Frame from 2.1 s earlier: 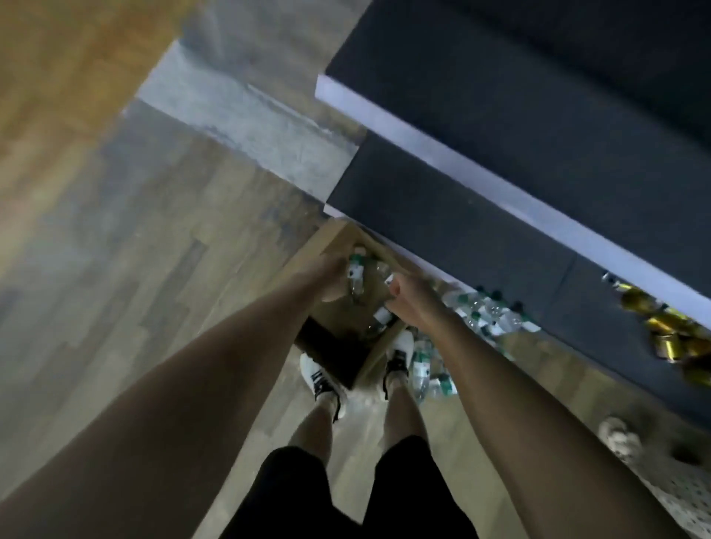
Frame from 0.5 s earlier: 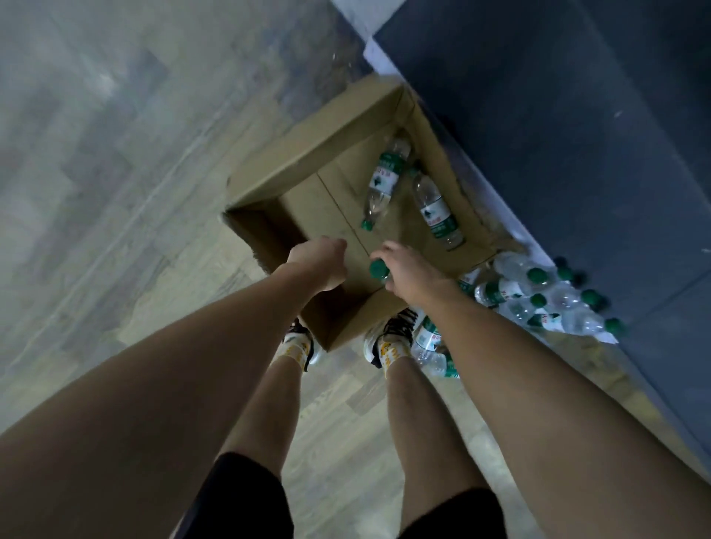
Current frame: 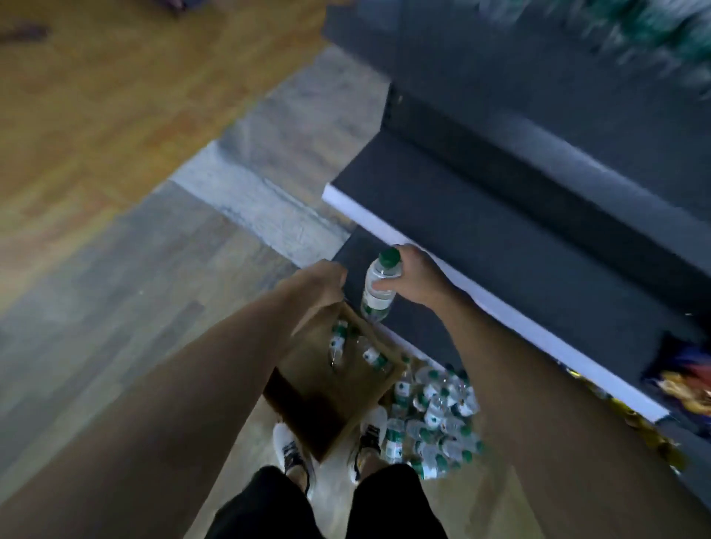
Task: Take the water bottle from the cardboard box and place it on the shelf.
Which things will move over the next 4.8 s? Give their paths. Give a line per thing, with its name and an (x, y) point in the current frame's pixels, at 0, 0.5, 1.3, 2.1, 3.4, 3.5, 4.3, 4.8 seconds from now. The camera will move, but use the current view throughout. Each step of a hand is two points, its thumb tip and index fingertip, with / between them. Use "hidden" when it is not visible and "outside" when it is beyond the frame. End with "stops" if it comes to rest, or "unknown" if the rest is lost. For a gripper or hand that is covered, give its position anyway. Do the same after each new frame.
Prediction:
green-capped water bottle: (380, 287) (615, 96) outside outside outside outside outside outside
left hand: (340, 292)/(340, 284) (506, 129)/(519, 82) outside outside outside outside (503, 75)/(503, 70) (372, 289)/(372, 278)
right hand: (376, 289)/(384, 270) (642, 15)/outside outside outside (664, 14)/outside (665, 13)/outside (593, 134)/(606, 120) (409, 324)/(410, 319)

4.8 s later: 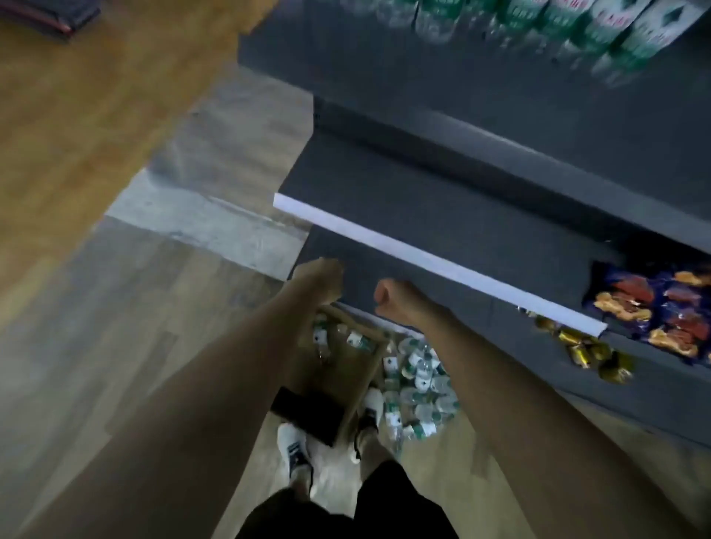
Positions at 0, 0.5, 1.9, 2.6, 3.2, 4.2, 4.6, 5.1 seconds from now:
green-capped water bottle: (321, 337) (321, 337) (318, 370) (401, 243) (619, 64) (537, 12) outside outside
left hand: (339, 286)/(336, 277) (304, 360)/(306, 357) (297, 360)/(300, 359) (347, 214)/(342, 218) (604, 66)/(590, 11) outside outside outside
right hand: (378, 309)/(378, 305) (339, 361)/(340, 355) (321, 371)/(329, 366) (411, 212)/(437, 217) outside (598, 32)/(617, 24) (568, 37)/(582, 29) (553, 17)/(563, 18)

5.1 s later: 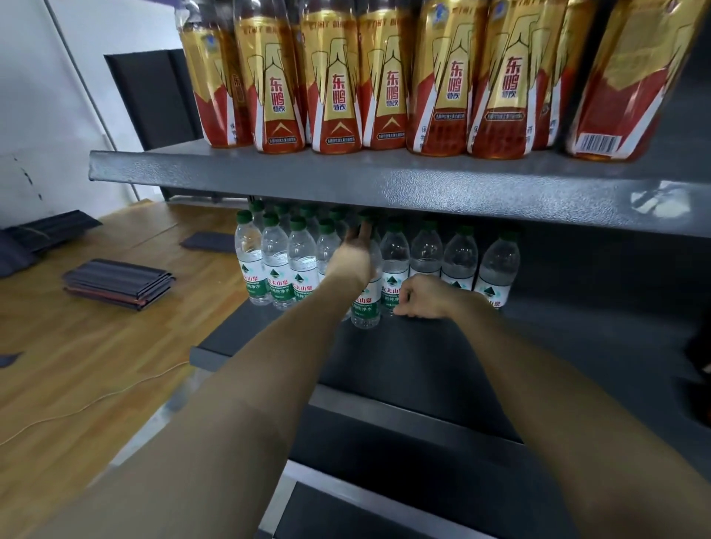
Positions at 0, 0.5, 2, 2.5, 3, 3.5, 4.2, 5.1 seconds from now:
green-capped water bottle: outside outside outside outside outside outside outside (340, 398)
right hand: (394, 311)/(403, 309) (402, 325)/(407, 323) outside outside outside outside outside (299, 445)/(335, 400)

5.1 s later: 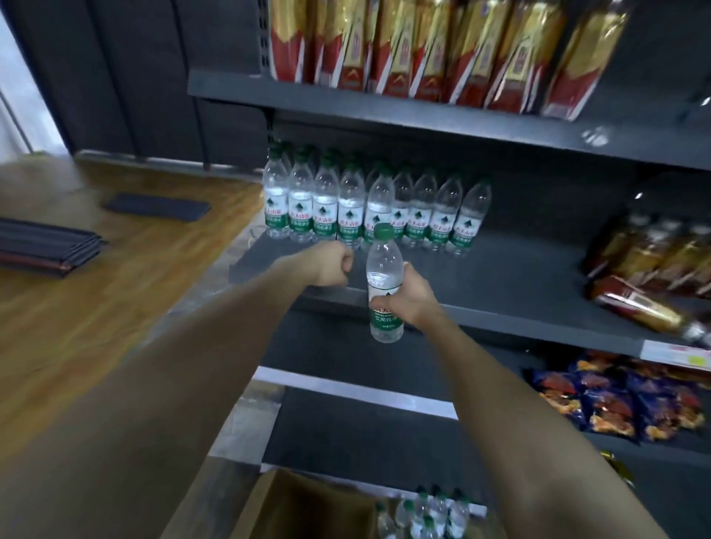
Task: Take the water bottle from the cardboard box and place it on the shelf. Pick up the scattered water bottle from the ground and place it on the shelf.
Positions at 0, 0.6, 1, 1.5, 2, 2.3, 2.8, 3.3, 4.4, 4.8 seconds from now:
green-capped water bottle: (384, 283) (425, 244) (419, 225) (408, 220) (406, 221) (409, 219) stops
left hand: (340, 284)/(344, 275) (441, 240)/(444, 195) (434, 220)/(431, 174) (420, 208)/(410, 183) (413, 211)/(413, 173) (403, 206)/(419, 173) (399, 242)/(402, 233) (404, 345)/(404, 339) (462, 513)/(458, 516) outside
right hand: (370, 305)/(390, 278) (409, 261)/(423, 232) (426, 252)/(436, 226) (430, 246)/(435, 227) (430, 241)/(433, 226) (434, 242)/(438, 229) (431, 272)/(439, 255) (434, 386)/(448, 367) outside outside

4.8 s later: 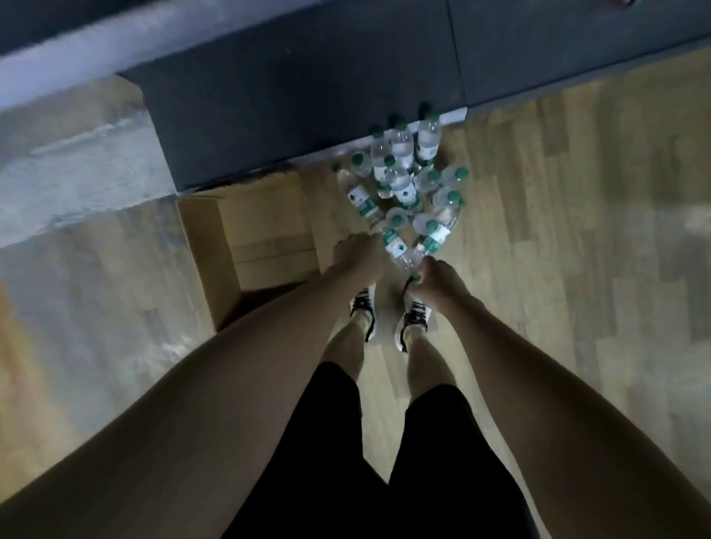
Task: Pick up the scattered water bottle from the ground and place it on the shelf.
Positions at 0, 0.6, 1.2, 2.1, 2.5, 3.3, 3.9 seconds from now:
green-capped water bottle: (397, 248) (397, 248) (394, 248) (415, 251) (422, 248) hidden hidden
left hand: (375, 254)/(375, 249) (388, 274)/(387, 271) (388, 270)/(387, 266) (381, 257)/(380, 251) (374, 242)/(376, 238) unknown
right hand: (415, 289)/(422, 274) (411, 292)/(421, 280) (409, 277)/(416, 267) (421, 259)/(428, 255) (426, 255)/(435, 219) unknown

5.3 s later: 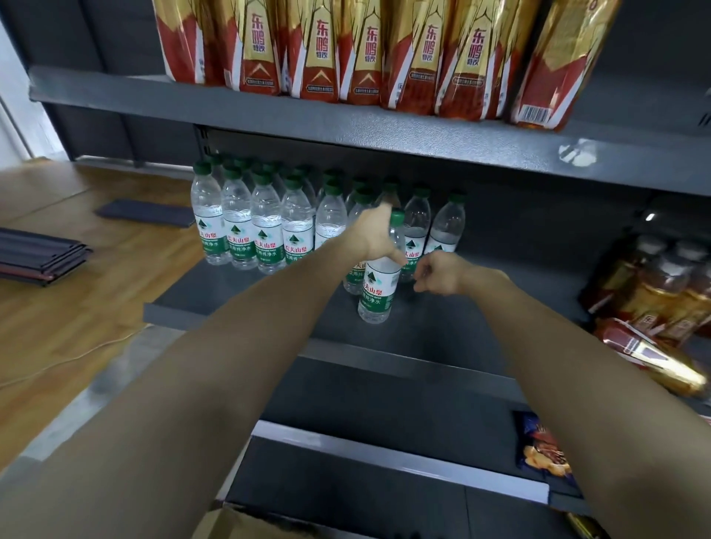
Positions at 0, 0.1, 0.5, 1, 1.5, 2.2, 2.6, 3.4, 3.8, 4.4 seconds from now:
green-capped water bottle: (381, 272) (380, 272) (384, 268) (391, 252) (391, 251) (398, 243) (398, 243) hidden hidden hidden
left hand: (407, 264)/(387, 224) (392, 270)/(396, 211) (387, 255)/(411, 214) (391, 232)/(415, 200) (388, 228)/(418, 201) (388, 291)/(398, 282) (396, 428)/(392, 411) unknown
right hand: (414, 290)/(417, 285) (415, 287)/(419, 281) (419, 288)/(423, 283) (413, 280)/(415, 277) (412, 282)/(412, 279) (443, 331)/(445, 325) (428, 456)/(429, 449) outside outside outside

